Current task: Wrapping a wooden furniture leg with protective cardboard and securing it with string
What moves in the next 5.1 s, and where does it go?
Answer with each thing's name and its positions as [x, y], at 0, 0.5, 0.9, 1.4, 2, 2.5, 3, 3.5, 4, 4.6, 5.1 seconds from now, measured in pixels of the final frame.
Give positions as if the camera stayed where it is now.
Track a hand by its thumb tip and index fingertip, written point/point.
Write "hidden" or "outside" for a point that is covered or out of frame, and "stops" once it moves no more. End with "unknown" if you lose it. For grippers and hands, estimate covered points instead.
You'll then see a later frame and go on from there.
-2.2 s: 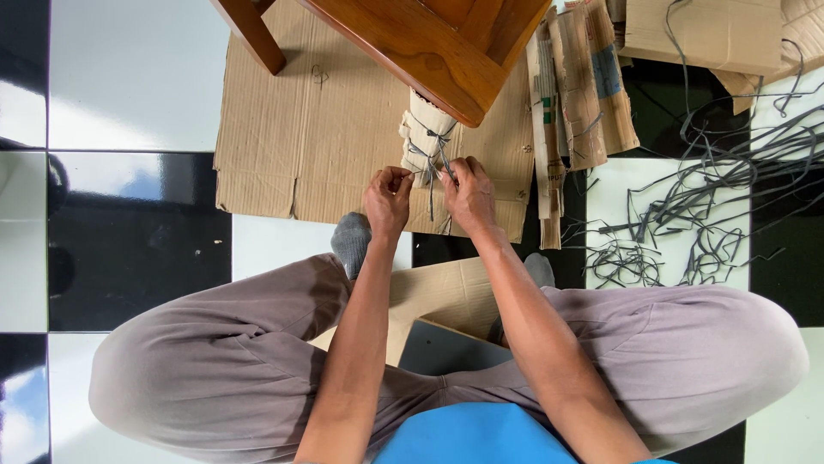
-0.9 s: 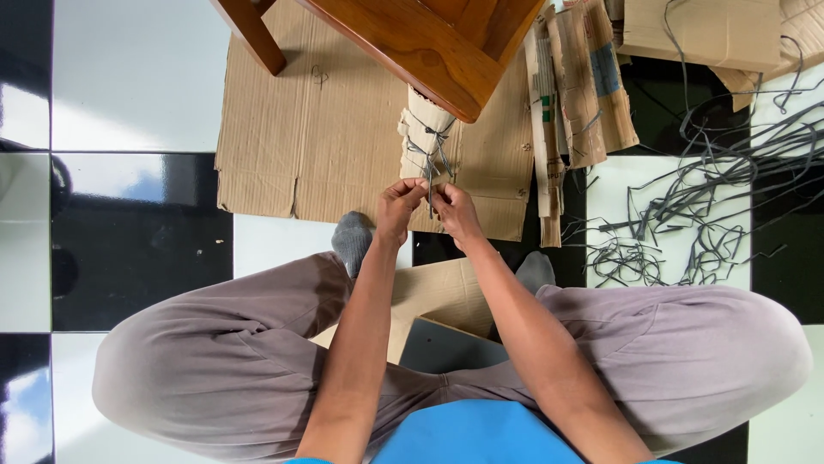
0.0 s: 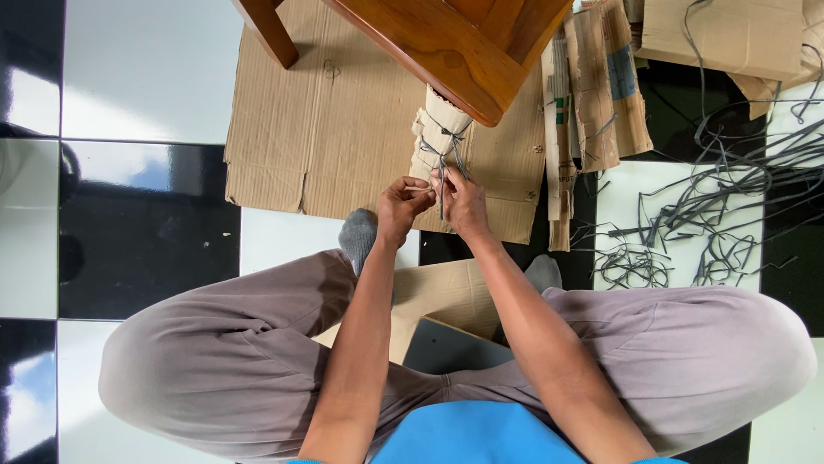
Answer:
left hand: [433, 194]/[425, 185] [423, 171]/[428, 180] [426, 174]/[427, 179] [426, 169]/[429, 175] [425, 169]/[426, 177] [427, 181]/[424, 177] [430, 180]/[428, 176] [419, 172]/[420, 173] [413, 168]/[411, 167] [430, 181]/[430, 178] [427, 180]/[427, 178]
right hand: [432, 180]/[430, 174] [435, 181]/[430, 178] [434, 181]/[432, 177] [435, 175]/[441, 175] [435, 178]/[426, 171] [436, 178]/[430, 172] [434, 179]/[430, 174] [441, 179]/[448, 170] [438, 184]/[445, 178] [438, 190]/[438, 188] [435, 197]/[433, 199]

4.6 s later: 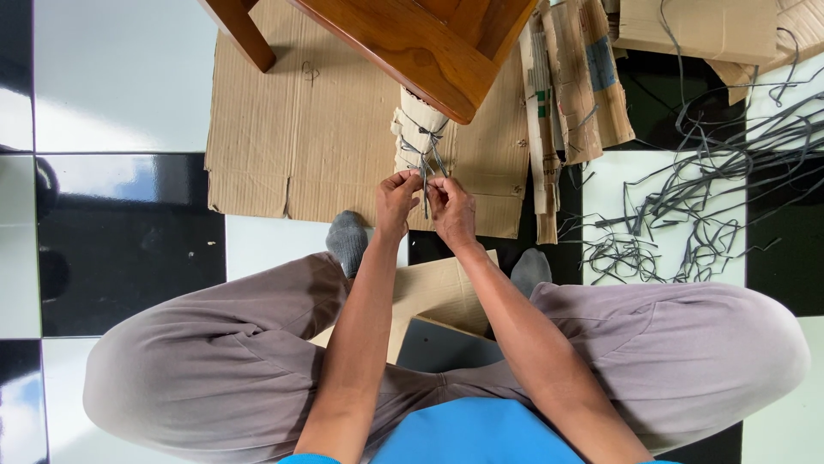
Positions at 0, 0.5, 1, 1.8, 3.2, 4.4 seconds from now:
dark string piece: hidden hidden hidden [612, 231] [621, 216] [525, 192]
left hand: [421, 178]/[421, 176] [418, 178]/[418, 176] [431, 198]/[426, 207] [491, 232]/[490, 231] [536, 230]/[540, 229] [498, 170]/[498, 167]
right hand: [429, 187]/[429, 185] [426, 195]/[424, 197] [455, 209]/[458, 210] [598, 238]/[604, 232] [624, 218]/[632, 207] [563, 212]/[562, 214]

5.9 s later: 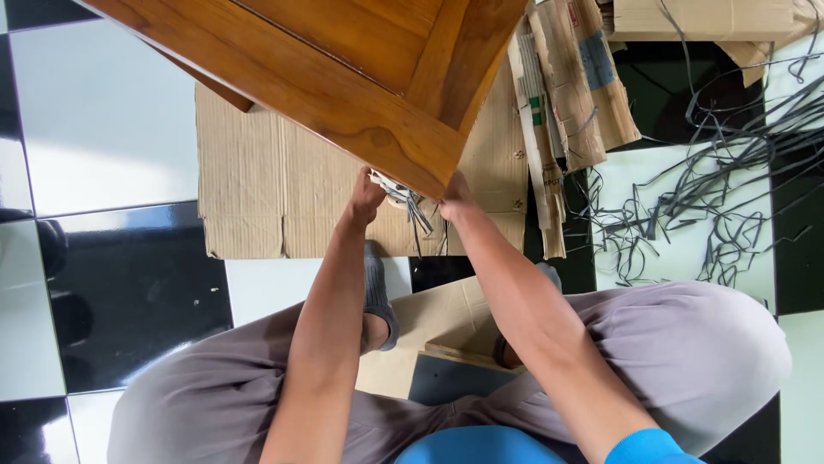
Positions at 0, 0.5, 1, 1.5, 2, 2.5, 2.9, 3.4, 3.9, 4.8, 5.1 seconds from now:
dark string piece: [442, 226] [445, 219] [418, 197] [419, 205] [420, 209] [419, 200] [419, 198] stops
left hand: [403, 174]/[394, 162] [390, 166]/[386, 160] [392, 193]/[391, 196] [411, 199]/[409, 201] [418, 203]/[417, 205] [421, 208]/[420, 207] [418, 209]/[417, 203] [414, 204]/[414, 206] [406, 198]/[415, 193] [420, 206]/[416, 198] [408, 200]/[406, 198]
right hand: [432, 166]/[432, 172] [434, 167]/[433, 172] [432, 191]/[433, 192] [421, 203]/[423, 213] [419, 215]/[420, 227] [415, 198]/[417, 197] [419, 197]/[418, 198] [421, 201]/[412, 199] [417, 198]/[418, 200] [418, 199]/[416, 198] [434, 197]/[434, 194]

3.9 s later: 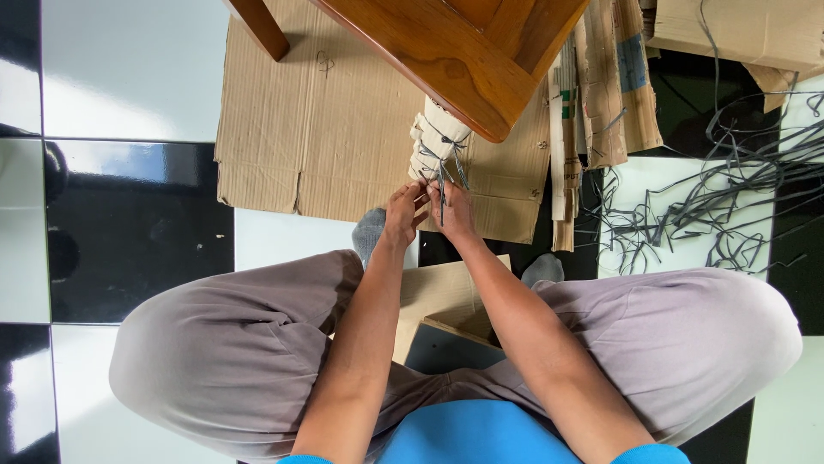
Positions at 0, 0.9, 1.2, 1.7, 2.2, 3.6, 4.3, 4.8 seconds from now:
left hand: [416, 185]/[426, 181] [429, 195]/[426, 187] [419, 187]/[418, 185] [409, 178]/[410, 180] [437, 191]/[433, 190] [396, 172]/[418, 182] [423, 181]/[427, 185] [423, 180]/[426, 186]
right hand: [429, 187]/[429, 189] [430, 188]/[428, 186] [445, 188]/[446, 185] [451, 184]/[454, 175] [434, 199]/[435, 200] [433, 184]/[428, 181] [433, 183]/[436, 179] [432, 180]/[424, 174]

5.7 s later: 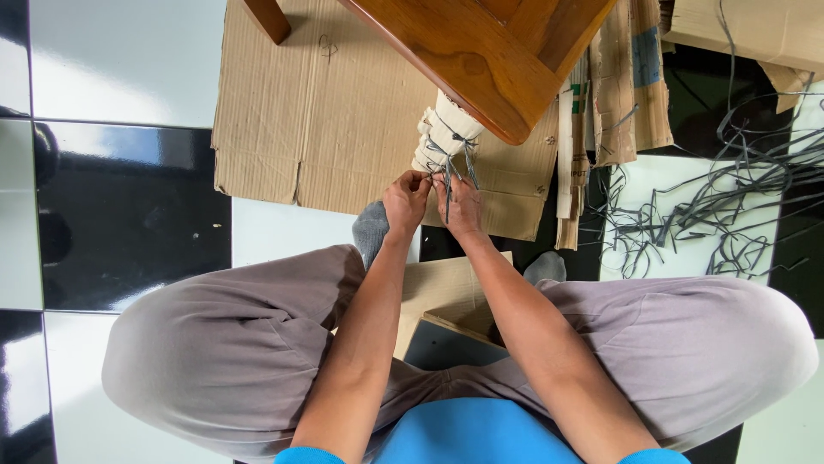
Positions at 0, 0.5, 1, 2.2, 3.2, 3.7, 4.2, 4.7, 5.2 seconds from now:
wooden table: [484, 49] [484, 49] [484, 49] [484, 49] [474, 18] outside outside outside outside
left hand: [427, 181]/[427, 180] [421, 175]/[420, 175] [418, 170]/[419, 171] [434, 182]/[437, 187] [292, 17]/[309, 16] unknown
right hand: [436, 183]/[433, 179] [449, 186]/[447, 181] [448, 190]/[449, 191] [450, 205]/[451, 204] [584, 128]/[588, 58] [538, 73]/[598, 27] [539, 90]/[597, 36] [566, 67]/[623, 2] outside

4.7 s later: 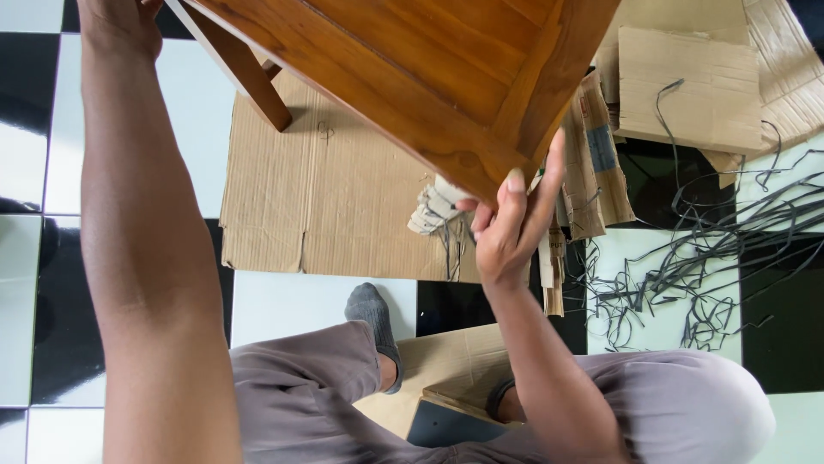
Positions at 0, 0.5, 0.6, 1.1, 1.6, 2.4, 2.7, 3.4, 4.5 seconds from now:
wooden table: [418, 71] [403, 45] [410, 41] [415, 53] [421, 49] [393, 50] [377, 58] [345, 55] [345, 55]
folded cardboard strip: [552, 238] [552, 238] [552, 238] [552, 238] [552, 238] [552, 238] [552, 238] [552, 238] [659, 171]
left hand: outside [191, 11]/[179, 3] [206, 28]/[193, 20] [253, 109]/[238, 108] [269, 112]/[260, 97] [341, 135]/[322, 122] [342, 160]/[329, 145] [470, 239]/[460, 227] [488, 290]/[478, 275]
right hand: [522, 181]/[560, 131] [615, 53]/[623, 6] [638, 38]/[636, 0] [669, 4]/[630, 8] [570, 60]/[636, 37] [652, 33]/[644, 14] [642, 41]/[631, 23] [533, 204]/[528, 195] [596, 205]/[600, 201]

